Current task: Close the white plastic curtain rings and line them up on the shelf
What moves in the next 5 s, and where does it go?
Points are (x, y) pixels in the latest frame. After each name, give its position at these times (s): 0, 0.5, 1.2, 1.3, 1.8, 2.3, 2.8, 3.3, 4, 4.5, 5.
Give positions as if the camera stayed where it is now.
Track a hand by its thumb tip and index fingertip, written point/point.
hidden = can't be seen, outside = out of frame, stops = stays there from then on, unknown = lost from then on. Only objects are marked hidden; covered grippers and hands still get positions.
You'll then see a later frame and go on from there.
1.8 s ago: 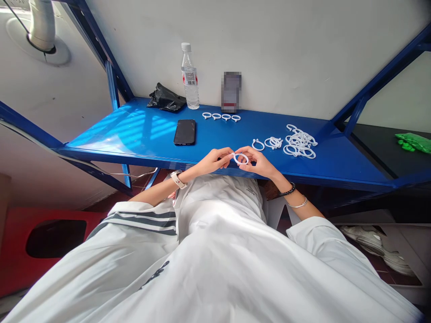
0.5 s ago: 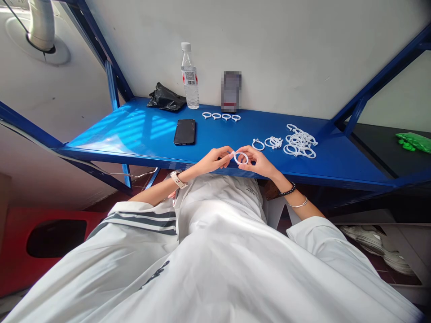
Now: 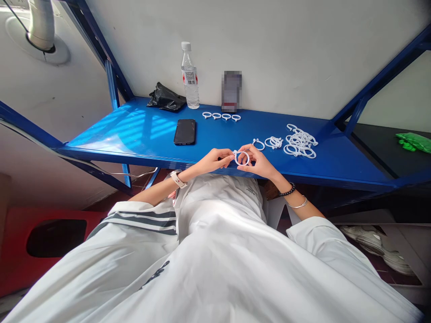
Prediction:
white plastic curtain ring: (242, 159) (241, 159) (239, 159) (238, 160) (236, 163) (236, 164) (235, 165) (234, 166) (234, 167) (237, 157) (237, 157)
right hand: (236, 168)/(238, 153) (234, 169)/(237, 154) (236, 163)/(235, 154) (237, 161)/(235, 153) (239, 158)/(238, 163) (240, 160)/(234, 156) (239, 160)/(235, 158) (239, 160)/(239, 160) (239, 161)/(239, 161) (243, 152)/(245, 154) (242, 153)/(239, 153)

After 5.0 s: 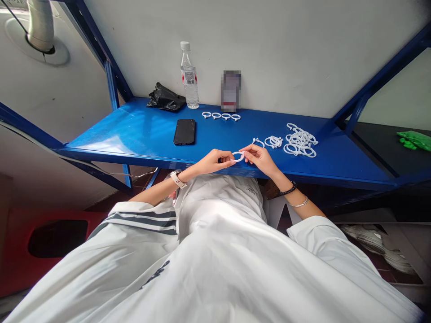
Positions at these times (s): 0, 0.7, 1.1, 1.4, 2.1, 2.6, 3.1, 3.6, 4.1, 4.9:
left hand: (238, 162)/(233, 166) (237, 157)/(231, 164) (236, 154)/(231, 163) (236, 154)/(231, 162) (237, 156)/(231, 164) (238, 159)/(231, 165) (237, 155)/(230, 162) (235, 153)/(229, 163) (236, 155)/(230, 164) (237, 158)/(231, 166)
right hand: (242, 152)/(239, 153) (242, 150)/(242, 155) (241, 150)/(243, 159) (242, 150)/(243, 161) (240, 151)/(244, 162) (241, 152)/(244, 160) (242, 151)/(241, 152) (240, 156)/(237, 156) stops

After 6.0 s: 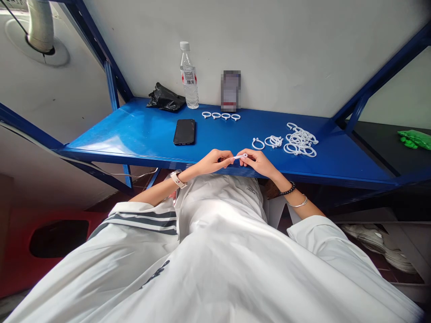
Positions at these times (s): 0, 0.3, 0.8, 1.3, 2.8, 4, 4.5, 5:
white plastic curtain ring: (237, 157) (237, 157) (237, 156) (236, 158) (244, 170) (233, 156) stops
left hand: (238, 159)/(231, 166) (237, 159)/(231, 166) (238, 159)/(231, 167) (237, 158)/(231, 167) (241, 179)/(234, 178) (233, 158)/(229, 161) (233, 160)/(230, 161) (234, 162)/(229, 163)

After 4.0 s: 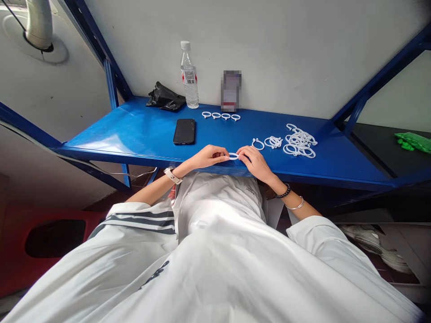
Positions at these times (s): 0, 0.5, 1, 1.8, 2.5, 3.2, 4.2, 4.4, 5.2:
left hand: (232, 158)/(229, 161) (233, 160)/(229, 161) (234, 162)/(229, 163) (232, 165)/(233, 163) (233, 167)/(233, 167) (233, 162)/(229, 162) (236, 169)/(234, 157) stops

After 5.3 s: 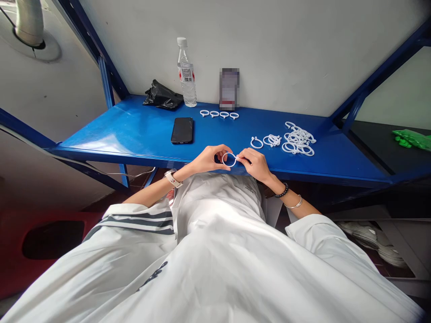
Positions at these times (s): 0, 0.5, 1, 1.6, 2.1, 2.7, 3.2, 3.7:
white plastic curtain ring: (229, 160) (229, 160) (228, 157) (234, 150) (250, 119) (242, 117) stops
left hand: (234, 170)/(232, 156) (234, 171)/(231, 156) (234, 165)/(232, 153) (230, 155)/(230, 140) (230, 154)/(228, 158) stops
right hand: (236, 157)/(238, 163) (236, 157)/(238, 161) (236, 156)/(237, 157) (241, 151)/(244, 151) (250, 118)/(249, 117) (245, 122)/(242, 113) (247, 123)/(241, 118) (243, 122)/(241, 114)

